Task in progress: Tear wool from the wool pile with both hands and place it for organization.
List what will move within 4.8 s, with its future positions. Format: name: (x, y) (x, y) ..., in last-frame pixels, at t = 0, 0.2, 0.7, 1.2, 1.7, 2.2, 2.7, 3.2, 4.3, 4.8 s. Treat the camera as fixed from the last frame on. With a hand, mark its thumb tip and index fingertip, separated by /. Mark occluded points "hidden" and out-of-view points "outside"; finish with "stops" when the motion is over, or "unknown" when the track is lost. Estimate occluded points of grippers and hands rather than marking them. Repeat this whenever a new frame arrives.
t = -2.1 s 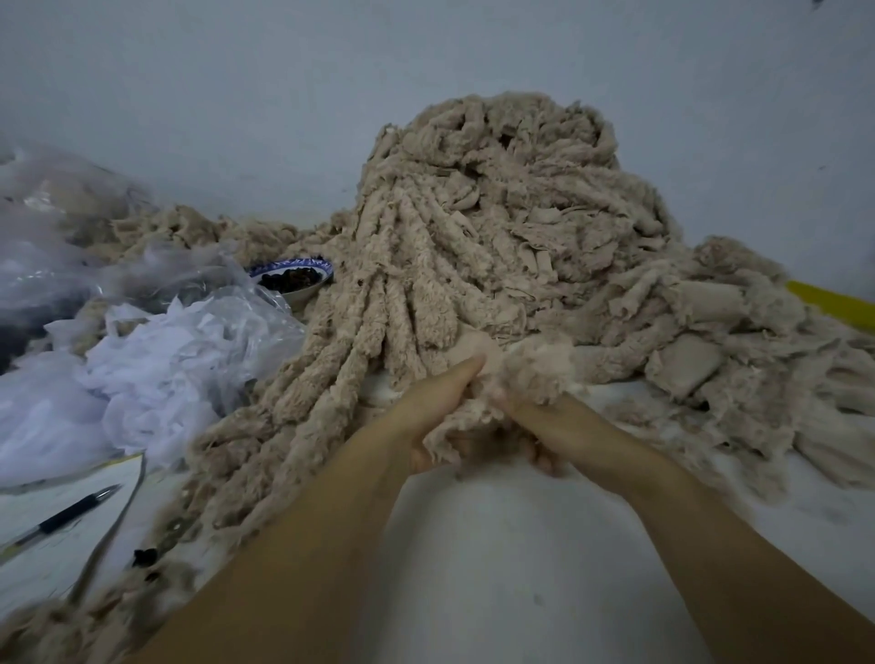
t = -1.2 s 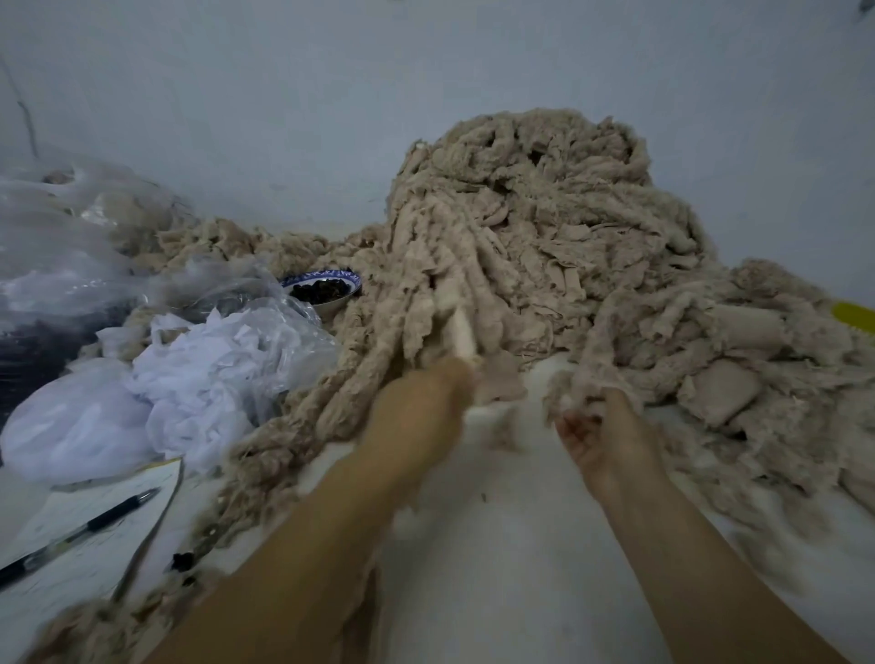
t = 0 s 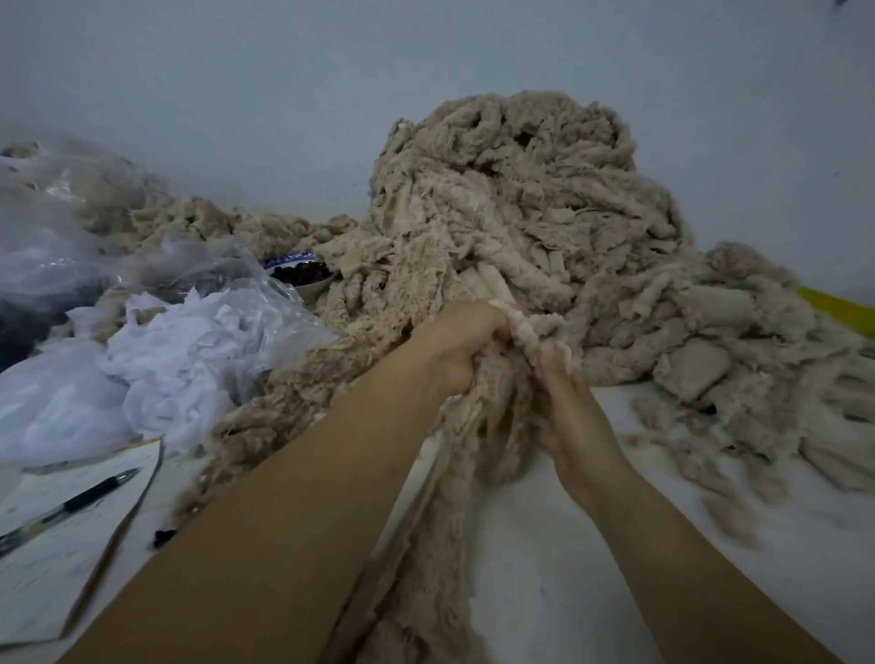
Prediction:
long beige wool strip: (485, 397) (493, 392) (524, 399) (499, 397) (496, 402) (468, 457) (492, 377) (513, 395) (476, 401) (467, 360)
left hand: (503, 340)/(526, 328) (518, 331)/(531, 334) (534, 382)/(544, 393) (469, 344)/(466, 363) (440, 366)/(435, 385) (481, 350)/(496, 376) (516, 389)/(499, 432) (583, 466)/(538, 493) (433, 302)/(444, 320) (436, 315)/(451, 338)
right hand: (542, 341)/(531, 352) (503, 360)/(491, 377) (532, 384)/(518, 368) (537, 385)/(499, 368) (561, 364)/(533, 352) (471, 445)/(454, 456) (517, 352)/(496, 345) (496, 330)/(476, 352) (613, 343)/(617, 365) (484, 326)/(468, 357)

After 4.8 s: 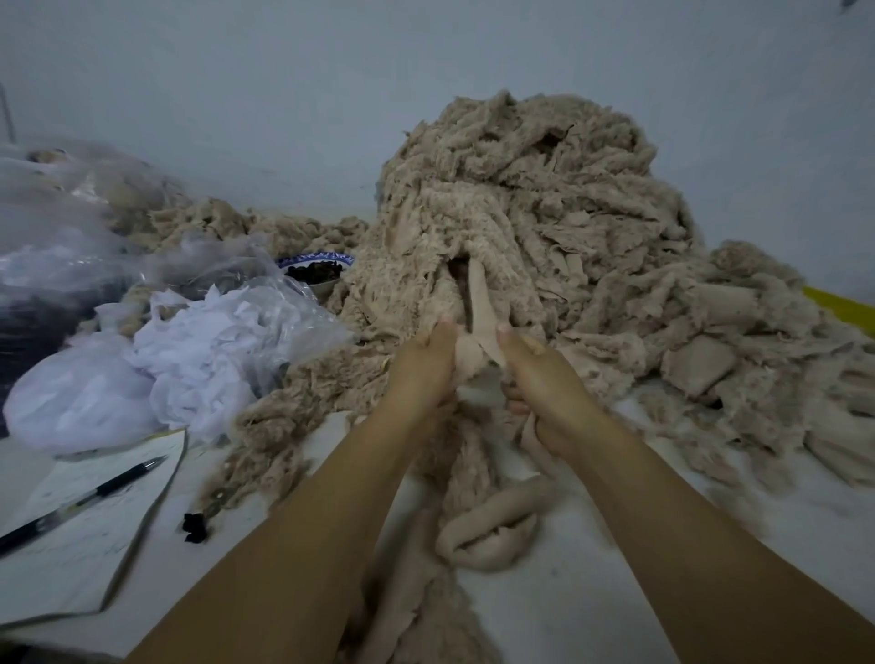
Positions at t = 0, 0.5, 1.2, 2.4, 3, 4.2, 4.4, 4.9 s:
long beige wool strip: (481, 353) (567, 372) (547, 410) (547, 427) (576, 421) (547, 397) (538, 408) (593, 410)
left hand: (449, 311)/(464, 334) (353, 327)/(348, 323) (534, 348)/(529, 351) (539, 331)/(547, 352) (534, 342)/(553, 374) (589, 459)/(554, 484) (522, 358)/(552, 396) (348, 323)/(351, 325)
right hand: (496, 322)/(481, 352) (579, 344)/(549, 361) (548, 324)/(514, 335) (562, 354)/(528, 359) (569, 353)/(537, 364) (528, 322)/(502, 343) (538, 314)/(495, 344) (631, 339)/(584, 356)

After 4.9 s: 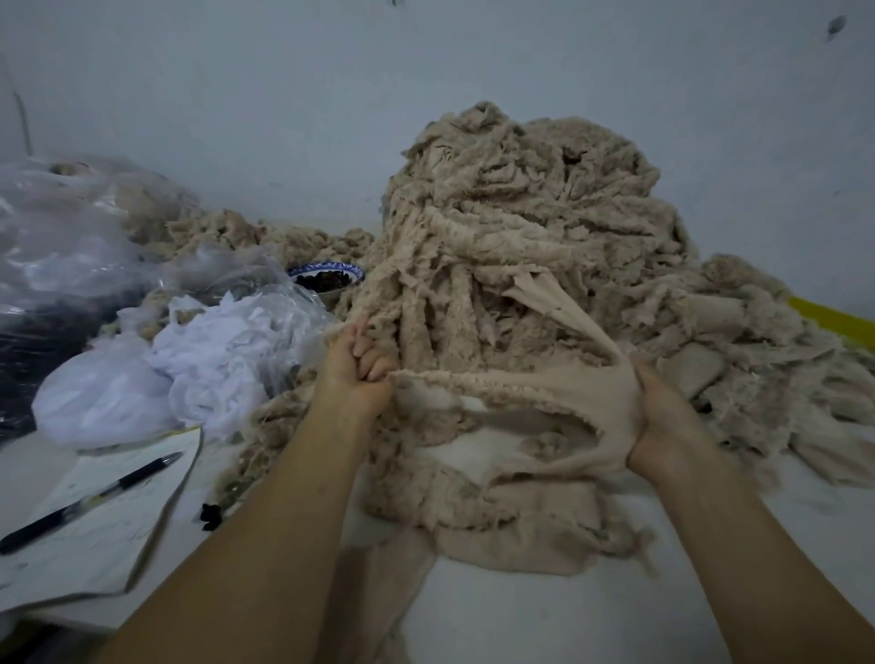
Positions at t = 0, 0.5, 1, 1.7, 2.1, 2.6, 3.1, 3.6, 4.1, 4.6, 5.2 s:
long beige wool strip: (588, 411) (567, 432) (557, 455) (526, 435) (477, 449) (523, 470) (519, 426) (511, 423) (544, 432) (530, 471) (547, 512)
left hand: (357, 328)/(360, 329) (470, 316)/(495, 371) (504, 303)/(509, 323) (456, 343)/(463, 320) (388, 311)/(390, 303) (512, 327)/(512, 361) (519, 345)/(528, 386) (453, 296)/(483, 291) (399, 328)/(412, 338) (499, 331)/(506, 331) (588, 440)/(555, 468)
right hand: (624, 345)/(580, 360) (564, 352)/(535, 369) (574, 354)/(526, 383) (591, 366)/(578, 354) (637, 343)/(626, 355) (534, 318)/(511, 343) (526, 319)/(514, 331) (549, 325)/(538, 334) (555, 320)/(532, 338) (522, 402)/(496, 408) (553, 322)/(537, 333)

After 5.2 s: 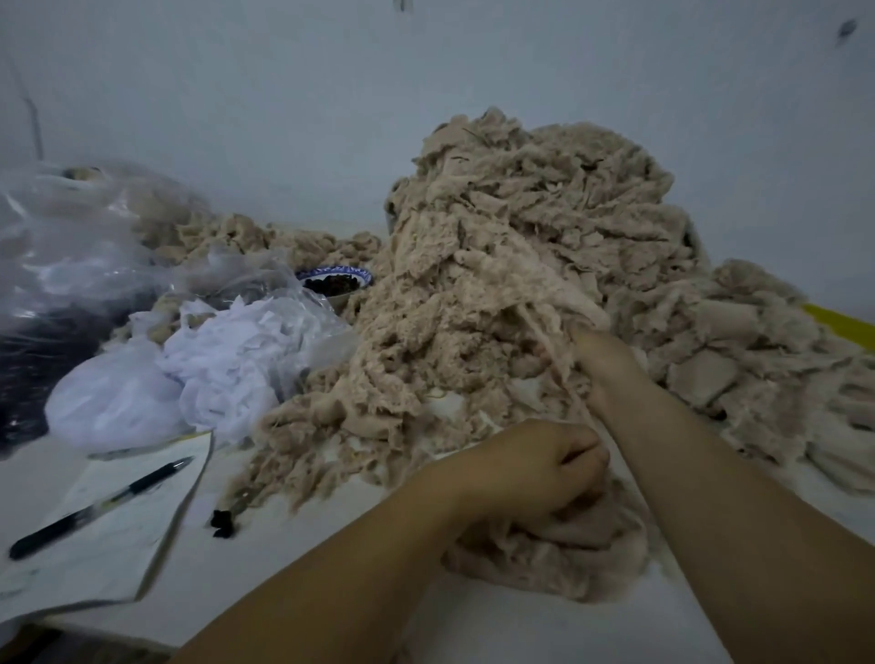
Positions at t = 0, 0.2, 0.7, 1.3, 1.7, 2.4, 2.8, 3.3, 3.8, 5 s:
long beige wool strip: (561, 520) (557, 513) (565, 515) (526, 490) (528, 456) (548, 459) (555, 458) (561, 457) (578, 519) (510, 497)
left hand: (604, 447)/(571, 476) (580, 451)/(548, 480) (593, 433)/(557, 463) (537, 332)/(552, 344) (480, 285)/(501, 283) (483, 305)/(515, 304) (463, 309)/(469, 307) (430, 329)/(418, 343) (570, 402)/(584, 435) (502, 350)/(530, 382)
right hand: (565, 328)/(548, 338) (624, 335)/(599, 327) (551, 332)/(536, 351) (539, 328)/(521, 343) (576, 359)/(560, 409) (613, 335)/(571, 340) (653, 367)/(625, 367) (672, 347)/(631, 353) (539, 364)/(514, 394) (518, 344)/(491, 399)

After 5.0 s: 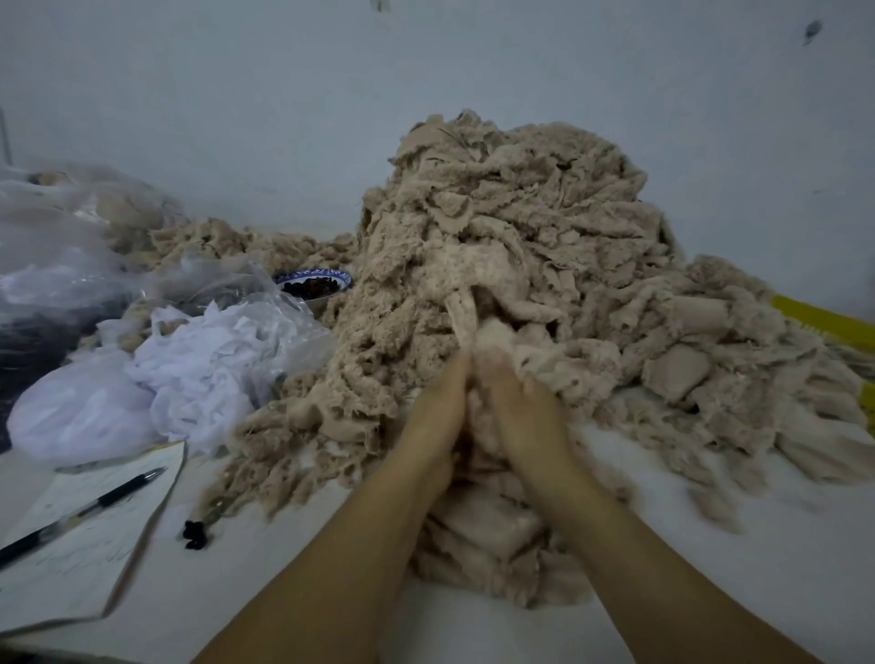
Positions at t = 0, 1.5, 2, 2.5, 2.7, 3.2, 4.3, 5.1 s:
long beige wool strip: (485, 500) (510, 475) (486, 475) (490, 501) (482, 507) (505, 481) (520, 488) (490, 491)
left hand: (476, 352)/(504, 383) (482, 343)/(505, 354) (391, 310)/(421, 318) (473, 325)/(503, 324) (428, 305)/(461, 299) (372, 292)/(381, 303) (466, 364)/(509, 378) (356, 338)/(356, 347)
right hand: (492, 346)/(466, 402) (549, 353)/(518, 377) (572, 343)/(547, 354) (471, 353)/(439, 368) (468, 372)/(450, 406) (565, 379)/(544, 412) (566, 365)/(537, 374) (545, 372)/(547, 387)

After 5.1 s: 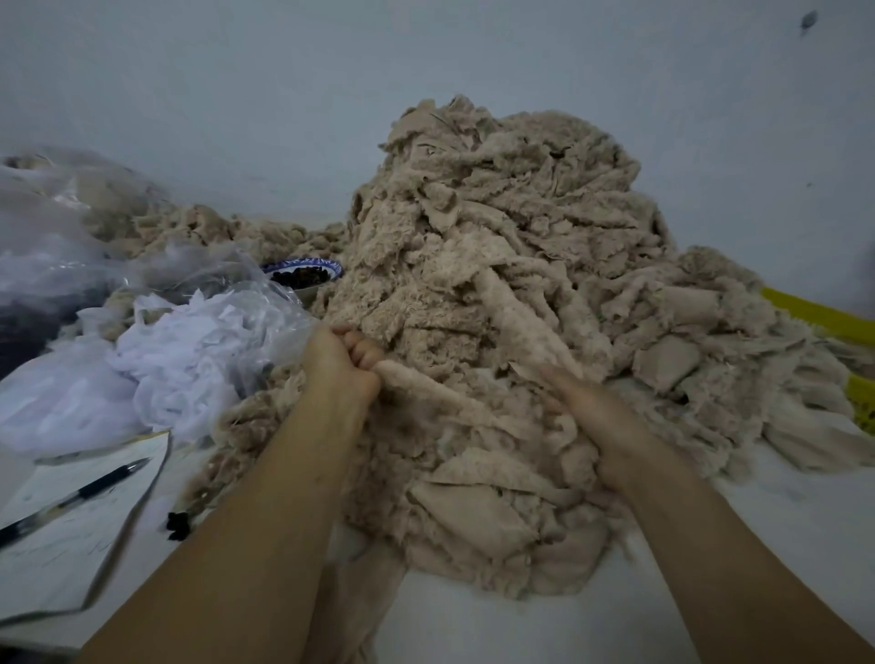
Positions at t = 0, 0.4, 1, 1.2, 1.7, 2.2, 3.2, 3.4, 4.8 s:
long beige wool strip: (479, 479) (488, 487) (480, 490) (490, 505) (490, 488) (499, 505) (503, 480) (506, 478) (521, 476)
left hand: (345, 327)/(345, 336) (348, 296)/(370, 340) (403, 299)/(404, 321) (499, 271)/(494, 281) (477, 322)/(482, 337) (523, 359)/(520, 373) (528, 358)/(528, 374) (473, 322)/(482, 344) (550, 361)/(550, 348)
right hand: (535, 361)/(537, 376) (570, 378)/(566, 394) (522, 399)/(529, 428) (495, 414)/(509, 433) (496, 403)/(500, 433) (521, 392)/(496, 401) (550, 332)/(522, 328) (566, 321)/(553, 324) (591, 281)/(605, 339)

